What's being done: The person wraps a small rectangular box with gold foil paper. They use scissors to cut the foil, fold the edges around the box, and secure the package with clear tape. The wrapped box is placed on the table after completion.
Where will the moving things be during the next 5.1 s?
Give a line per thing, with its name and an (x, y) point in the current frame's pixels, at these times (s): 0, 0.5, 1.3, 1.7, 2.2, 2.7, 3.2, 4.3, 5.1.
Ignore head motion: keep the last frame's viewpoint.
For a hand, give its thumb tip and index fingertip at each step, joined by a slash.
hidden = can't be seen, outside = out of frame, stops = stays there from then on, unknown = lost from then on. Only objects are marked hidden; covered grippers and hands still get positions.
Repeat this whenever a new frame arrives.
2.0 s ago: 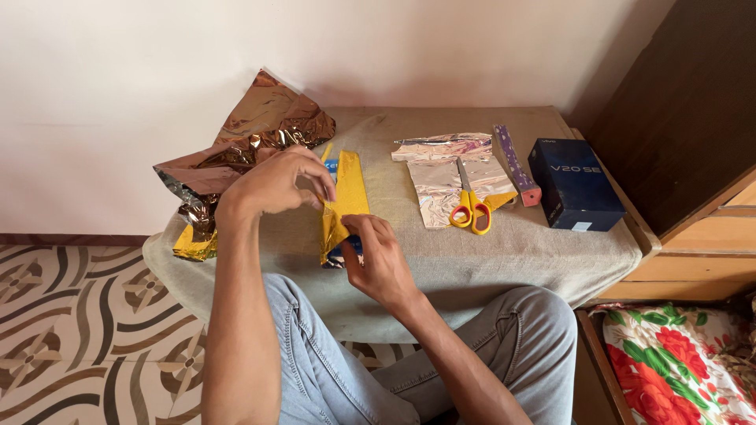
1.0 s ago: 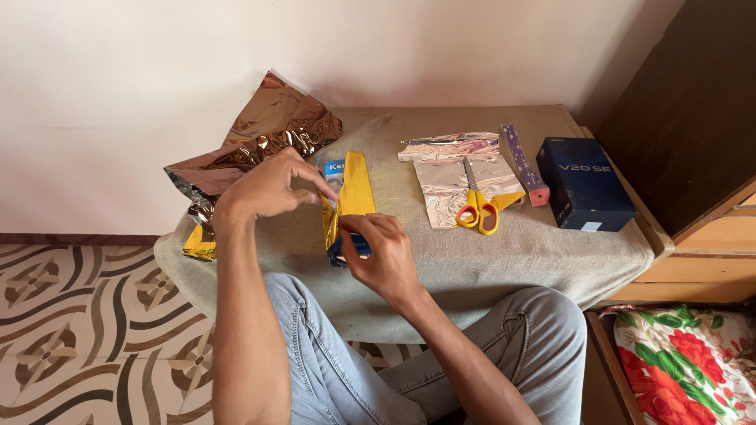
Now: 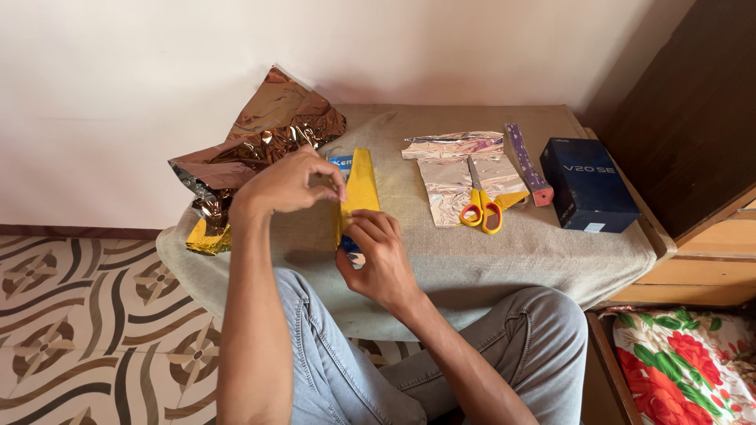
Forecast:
left hand: (336, 206)/(340, 200) (354, 215)/(363, 209) (353, 217)/(360, 209) (349, 211)/(364, 209) (355, 213)/(362, 207) (338, 205)/(363, 203) (356, 211)/(364, 202) (356, 216)/(368, 202) (364, 214)/(376, 188)
right hand: (345, 251)/(344, 233) (345, 258)/(349, 241) (366, 257)/(355, 239) (389, 240)/(376, 222) (366, 249)/(368, 231) (358, 256)/(352, 238) (358, 250)/(354, 238) (373, 248)/(363, 223) (375, 245)/(360, 226)

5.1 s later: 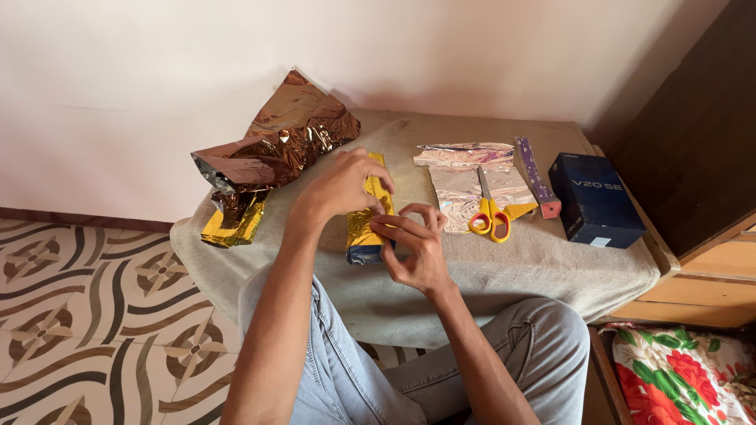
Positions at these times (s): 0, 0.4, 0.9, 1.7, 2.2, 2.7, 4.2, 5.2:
yellow-handled scissors: (489, 210) (489, 210) (489, 210) (489, 210) (488, 206) (498, 208) (405, 212) (390, 220)
left hand: (377, 214)/(390, 190) (369, 201)/(370, 194) (371, 212)/(380, 204) (378, 231)/(378, 173) (380, 236)/(375, 171) (380, 240)/(369, 161) (386, 243)/(372, 167) (387, 243)/(389, 181)
right hand: (387, 245)/(373, 226) (386, 246)/(373, 229) (387, 247)/(375, 228) (442, 207)/(439, 198) (472, 222)/(504, 205) (487, 220)/(526, 193) (430, 200)/(420, 207) (414, 204)/(405, 223)

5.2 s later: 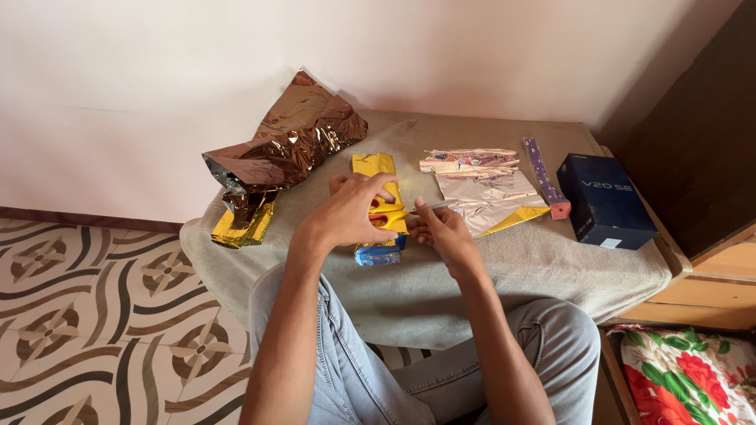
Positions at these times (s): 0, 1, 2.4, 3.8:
clear tape roll: hidden hidden (437, 202) (421, 228)
left hand: (393, 240)/(395, 179) (386, 179)/(390, 167) (429, 218)/(430, 203) (411, 227)/(430, 220)
right hand: (419, 202)/(410, 221) (535, 219)/(538, 201) (432, 220)/(444, 188) (432, 235)/(417, 238)

